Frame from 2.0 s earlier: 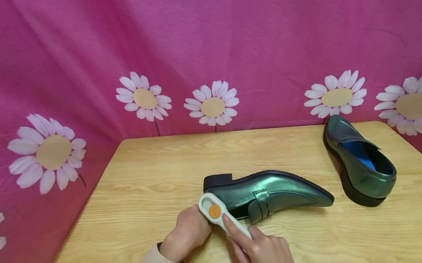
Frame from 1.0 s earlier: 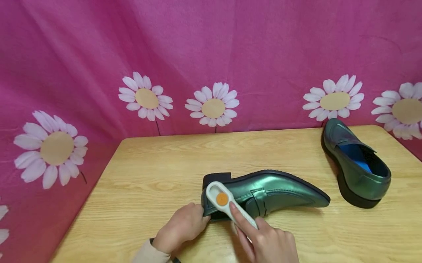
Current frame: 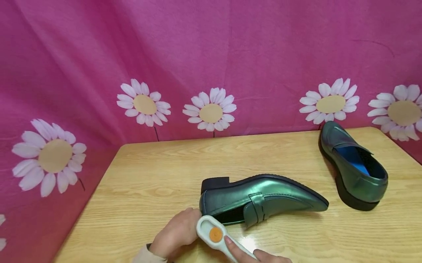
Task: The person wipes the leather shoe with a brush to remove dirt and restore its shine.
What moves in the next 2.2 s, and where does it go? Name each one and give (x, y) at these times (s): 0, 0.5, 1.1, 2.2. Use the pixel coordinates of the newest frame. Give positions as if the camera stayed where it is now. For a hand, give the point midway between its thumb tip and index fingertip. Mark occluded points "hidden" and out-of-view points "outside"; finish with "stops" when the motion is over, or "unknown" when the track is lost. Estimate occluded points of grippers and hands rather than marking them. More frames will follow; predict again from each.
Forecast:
shiny green leather loafer: (260, 198) (254, 188) (220, 174) (166, 169)
white shoe brush with orange button: (258, 220) (290, 211) (304, 201) (311, 204)
left hand: (204, 223) (202, 197) (182, 195) (145, 190)

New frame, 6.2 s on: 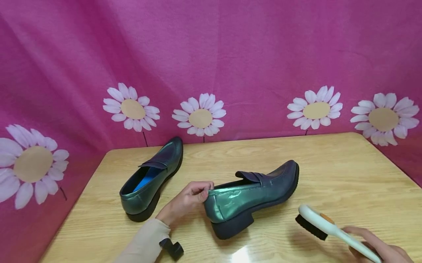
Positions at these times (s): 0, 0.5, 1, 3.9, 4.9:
shiny green leather loafer: (253, 197) (275, 213) (274, 207) (273, 203) (270, 202)
white shoe brush with orange button: (334, 230) (277, 207) (250, 215) (275, 206) (248, 236)
left hand: (210, 193) (223, 194) (223, 191) (226, 190) (226, 189)
right hand: (338, 233) (282, 211) (254, 226) (276, 220) (248, 254)

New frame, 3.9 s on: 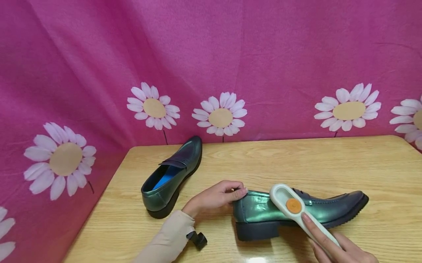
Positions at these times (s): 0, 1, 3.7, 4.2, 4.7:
shiny green leather loafer: (298, 211) (295, 209) (294, 203) stops
white shoe brush with orange button: (302, 215) (270, 244) (293, 220) (278, 230) (299, 217)
left hand: (246, 193) (246, 192) (246, 207) stops
right hand: (302, 230) outside (294, 239) (282, 242) (298, 232)

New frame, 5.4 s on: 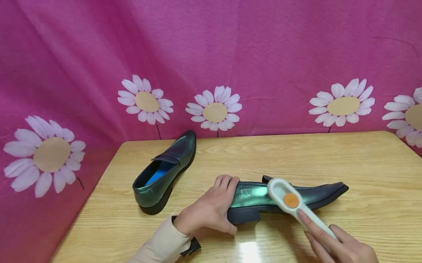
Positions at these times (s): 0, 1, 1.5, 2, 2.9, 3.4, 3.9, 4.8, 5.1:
white shoe brush with orange button: (299, 210) (280, 222) (298, 209) hidden hidden (288, 220) (293, 217) (303, 209) (301, 212)
left hand: (240, 200) (240, 202) (242, 203) (237, 199) (233, 194) stops
right hand: (293, 228) (282, 235) (296, 231) unknown

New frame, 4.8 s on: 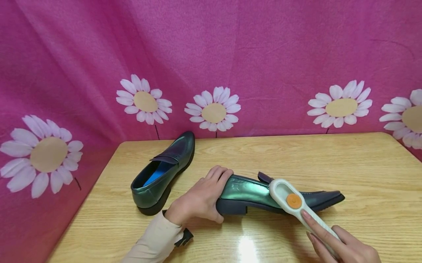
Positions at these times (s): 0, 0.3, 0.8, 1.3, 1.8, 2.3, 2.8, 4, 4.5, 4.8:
white shoe brush with orange button: (302, 210) (300, 213) (300, 213) (304, 211) (299, 216) (302, 214) (308, 209) (319, 206) (315, 209) (318, 208)
right hand: (300, 223) (299, 225) (300, 226) (304, 223) (299, 229) (303, 226) (309, 221) (319, 216) (313, 218) (317, 217)

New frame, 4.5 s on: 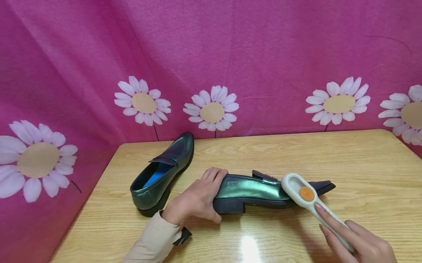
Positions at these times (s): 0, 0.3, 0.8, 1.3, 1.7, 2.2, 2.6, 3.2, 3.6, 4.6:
shiny green leather loafer: (270, 191) (270, 191) (270, 190) (270, 190) (269, 190) (269, 191) (270, 189) (270, 189) (270, 190) (276, 199)
white shoe brush with orange button: (315, 204) (318, 203) (310, 206) (317, 201) (313, 206) (303, 211) (317, 201) (346, 188) (330, 194) (355, 189)
right hand: (314, 213) (317, 212) (310, 217) (315, 211) (311, 215) (307, 218) (319, 212) (346, 194) (332, 202) (355, 191)

